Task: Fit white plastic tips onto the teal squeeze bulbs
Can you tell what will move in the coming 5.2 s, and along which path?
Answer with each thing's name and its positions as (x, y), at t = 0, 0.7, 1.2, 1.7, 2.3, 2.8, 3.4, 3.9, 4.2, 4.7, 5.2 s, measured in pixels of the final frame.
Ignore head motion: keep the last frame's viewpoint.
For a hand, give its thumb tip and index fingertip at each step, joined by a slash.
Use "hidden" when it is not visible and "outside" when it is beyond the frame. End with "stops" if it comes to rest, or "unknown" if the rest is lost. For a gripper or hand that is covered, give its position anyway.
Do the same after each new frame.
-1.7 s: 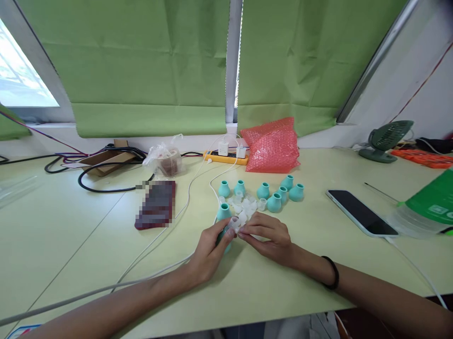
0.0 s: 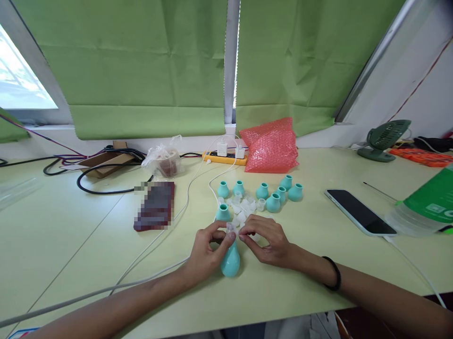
teal squeeze bulb: (231, 261) (230, 259) (228, 261) (225, 260) (225, 251) (231, 253) (235, 252) (235, 251) (235, 251) (238, 257) (227, 242)
clear plastic connector: (231, 229) (231, 228) (231, 229) (229, 228) (240, 239) (246, 249) (244, 245) (244, 244) (244, 243) (254, 230) (247, 220)
left hand: (237, 234)/(235, 232) (234, 231)/(234, 230) (236, 234)/(235, 233) (234, 231)/(233, 231) (243, 246)/(232, 242) (248, 261)/(241, 251) (243, 256)/(242, 255) (242, 254)/(240, 255) (241, 254)/(240, 255) (242, 258)/(245, 259) (240, 243)/(241, 232)
right hand: (243, 237)/(241, 239) (241, 235)/(237, 233) (242, 238)/(240, 240) (252, 214)/(252, 217) (252, 209)/(250, 211) (241, 251)/(247, 252) (242, 235)/(256, 247) (241, 231)/(256, 243) (241, 230)/(256, 243) (254, 216)/(260, 233) (247, 219)/(246, 223)

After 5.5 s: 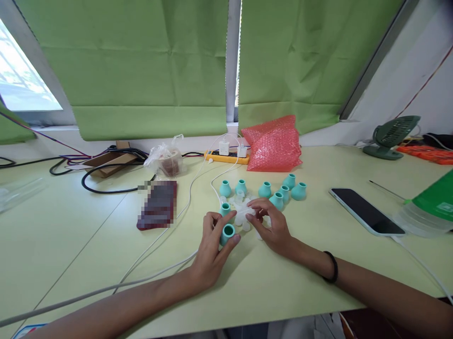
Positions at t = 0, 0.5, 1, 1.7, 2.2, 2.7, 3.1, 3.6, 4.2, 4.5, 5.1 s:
teal squeeze bulb: (228, 234) (228, 231) (229, 231) (227, 232) (226, 233) (228, 233) (229, 234) (231, 233) (232, 236) (254, 193) (265, 177)
left hand: (235, 234)/(237, 214) (231, 229)/(232, 223) (233, 231)/(234, 223) (233, 232)/(235, 224) (233, 233)/(237, 225) (234, 233)/(237, 226) (235, 235)/(238, 227) (234, 233)/(234, 227) (237, 237)/(233, 229) (234, 237)/(232, 224) (234, 247)/(243, 239)
right hand: (250, 216)/(251, 211) (253, 211)/(245, 204) (240, 237)/(234, 205) (240, 224)/(236, 198) (240, 224)/(235, 203) (239, 224)/(237, 204) (240, 232)/(232, 206) (244, 227)/(235, 208) (241, 246)/(229, 227) (254, 204)/(258, 184) (261, 179)/(260, 168)

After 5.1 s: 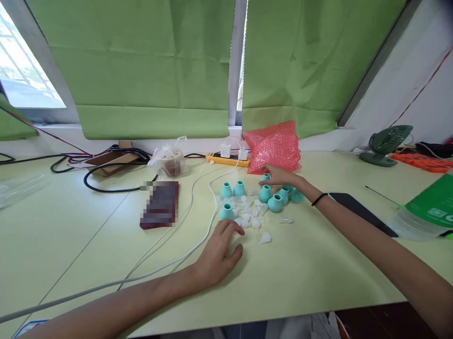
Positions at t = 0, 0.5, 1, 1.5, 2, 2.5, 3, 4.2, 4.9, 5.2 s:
clear plastic connector: (251, 193) (251, 193) (250, 193) (252, 184) (244, 234) (241, 230) (246, 237) (244, 234) (240, 237) (238, 242)
left hand: (236, 247)/(245, 238) (236, 246)/(245, 241) (237, 250)/(247, 245) (242, 244)/(244, 231) (243, 238)/(247, 227) (244, 236)/(242, 228) (245, 240)/(243, 230) (248, 242)/(243, 242) (239, 242)/(239, 234) (236, 248)/(238, 241)
right hand: (261, 182)/(261, 171) (256, 197)/(249, 195) (257, 197)/(248, 193) (251, 190)/(247, 185) (245, 246)/(243, 249) (248, 241)/(241, 242) (245, 242)/(242, 243) (244, 237)/(237, 232) (257, 225)/(256, 220) (270, 217)/(265, 220)

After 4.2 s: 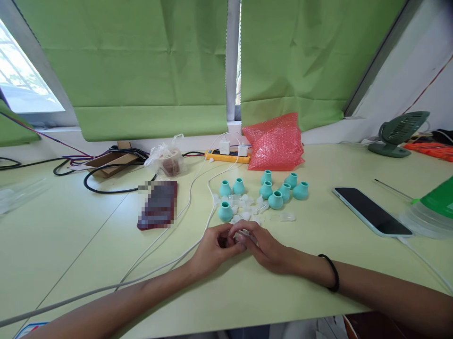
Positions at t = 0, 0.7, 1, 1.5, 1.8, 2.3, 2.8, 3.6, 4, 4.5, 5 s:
clear plastic connector: (241, 235) (237, 238) (236, 243) (245, 241) stops
left hand: (246, 244)/(241, 243) (237, 244)/(236, 235) (234, 249)/(236, 242) (239, 246)/(242, 240) (240, 245)/(243, 238) (240, 244)/(243, 238) (238, 244)/(243, 239) (238, 244)/(242, 237) (238, 245)/(242, 239) stops
right hand: (242, 238)/(233, 233) (255, 226)/(252, 221) (270, 216)/(265, 219) (265, 216)/(268, 219) (256, 232)/(254, 230) (248, 243)/(244, 239) (249, 243)/(241, 243) (247, 243)/(241, 240) (247, 246)/(238, 239) stops

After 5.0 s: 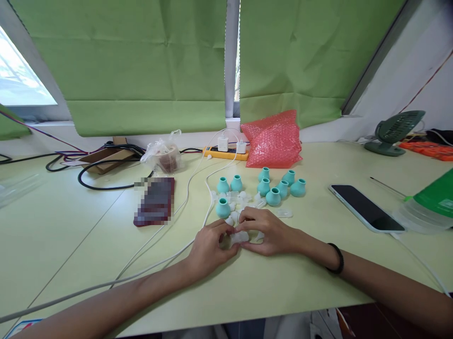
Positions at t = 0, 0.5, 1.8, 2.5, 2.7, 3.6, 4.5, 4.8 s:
teal squeeze bulb: (222, 208) (222, 208) (222, 208) (219, 214) (215, 212) (223, 231) (224, 233) (224, 238)
clear plastic connector: (239, 237) (238, 230) (239, 222) (241, 224) (238, 231) (245, 226) (244, 229) (242, 234)
left hand: (236, 244)/(236, 237) (235, 237)/(236, 225) (233, 230)/(230, 202) (220, 219)/(218, 215) (217, 218)/(212, 211) (232, 234)/(235, 226) (239, 237)/(237, 226) (242, 243)/(238, 229)
right hand: (243, 244)/(236, 235) (240, 238)/(240, 228) (241, 230)/(236, 217) (243, 229)/(240, 220) (241, 236)/(234, 227) (244, 235)/(244, 224) (239, 231)/(251, 239) (240, 229)/(254, 242)

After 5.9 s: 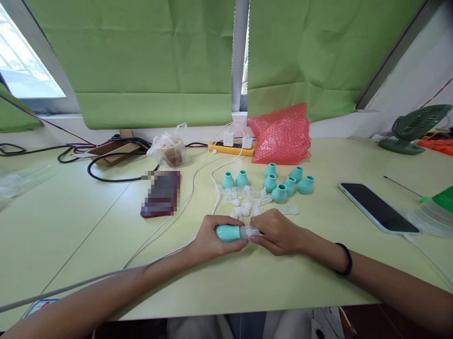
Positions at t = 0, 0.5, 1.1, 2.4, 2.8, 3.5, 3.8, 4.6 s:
right hand: (251, 239)/(254, 235) (247, 225)/(260, 240) (253, 228)/(250, 224) (247, 237)/(259, 236) (245, 236)/(258, 239) (244, 232)/(260, 245) (244, 234)/(261, 242) (248, 218)/(243, 207)

